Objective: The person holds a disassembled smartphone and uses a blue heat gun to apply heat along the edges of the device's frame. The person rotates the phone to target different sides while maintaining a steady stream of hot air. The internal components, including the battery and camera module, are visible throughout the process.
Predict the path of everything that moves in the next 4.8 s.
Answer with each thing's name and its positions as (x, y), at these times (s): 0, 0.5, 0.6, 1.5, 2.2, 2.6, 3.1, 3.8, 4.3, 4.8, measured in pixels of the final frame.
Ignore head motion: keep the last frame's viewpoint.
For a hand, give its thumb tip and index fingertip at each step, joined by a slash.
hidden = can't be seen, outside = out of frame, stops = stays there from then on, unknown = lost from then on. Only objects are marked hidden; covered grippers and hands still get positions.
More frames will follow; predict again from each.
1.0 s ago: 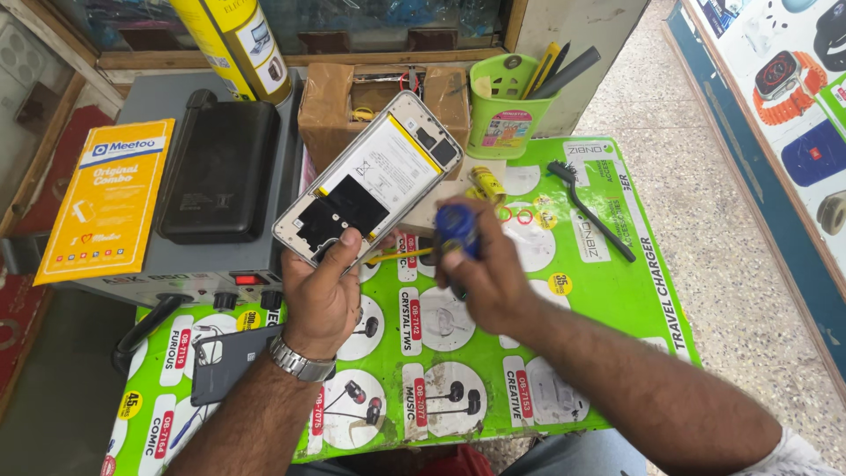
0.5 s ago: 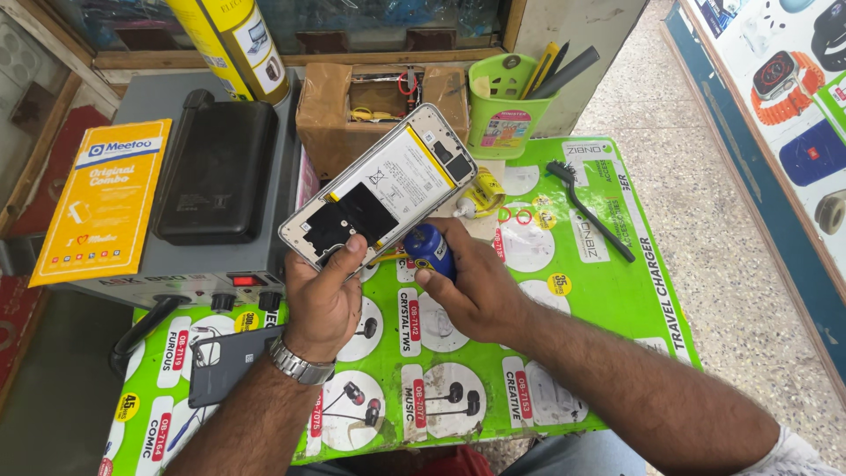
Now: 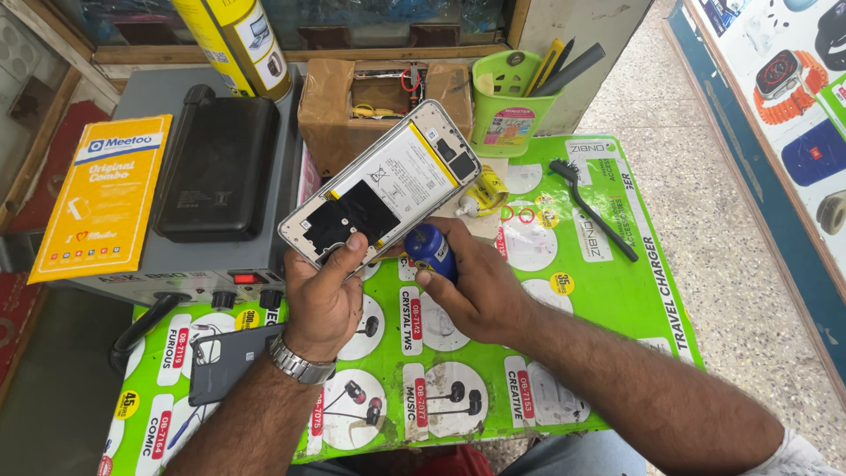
opened silver smartphone: (379, 188) (384, 190) (385, 189) (381, 186) (381, 186) (382, 186) (362, 188) (373, 192) stops
small blue bottle-shaped tool with nozzle: (432, 253) (435, 251) (435, 250) (437, 244) (434, 247) (430, 252) (449, 232) (445, 231) (437, 239) (435, 242)
right hand: (423, 275)/(426, 228) (424, 272)/(429, 230) (423, 274)/(428, 230) (427, 269)/(433, 220) (422, 270)/(429, 223) (420, 274)/(424, 224) (438, 252)/(444, 206) (434, 252)/(442, 204) (428, 264)/(439, 213) (424, 264)/(435, 211)

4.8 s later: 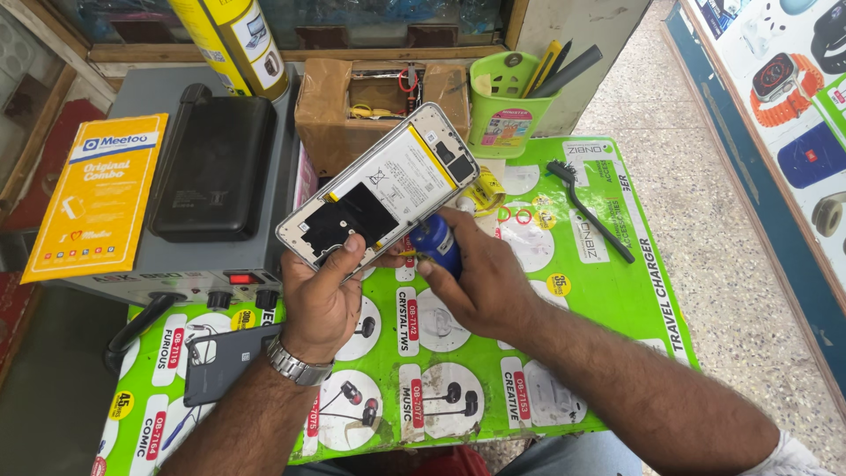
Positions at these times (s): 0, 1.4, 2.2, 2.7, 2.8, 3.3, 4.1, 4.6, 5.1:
small blue bottle-shaped tool with nozzle: (436, 243) (444, 234) (463, 226) (454, 226) (458, 223) (463, 220) (460, 221) (453, 227) (459, 222)
right hand: (426, 265)/(437, 213) (432, 257)/(445, 206) (449, 243)/(459, 198) (442, 246)/(454, 192) (446, 241)/(459, 189) (448, 237)/(461, 189) (448, 240)/(461, 189) (439, 246)/(452, 196) (446, 240)/(459, 188)

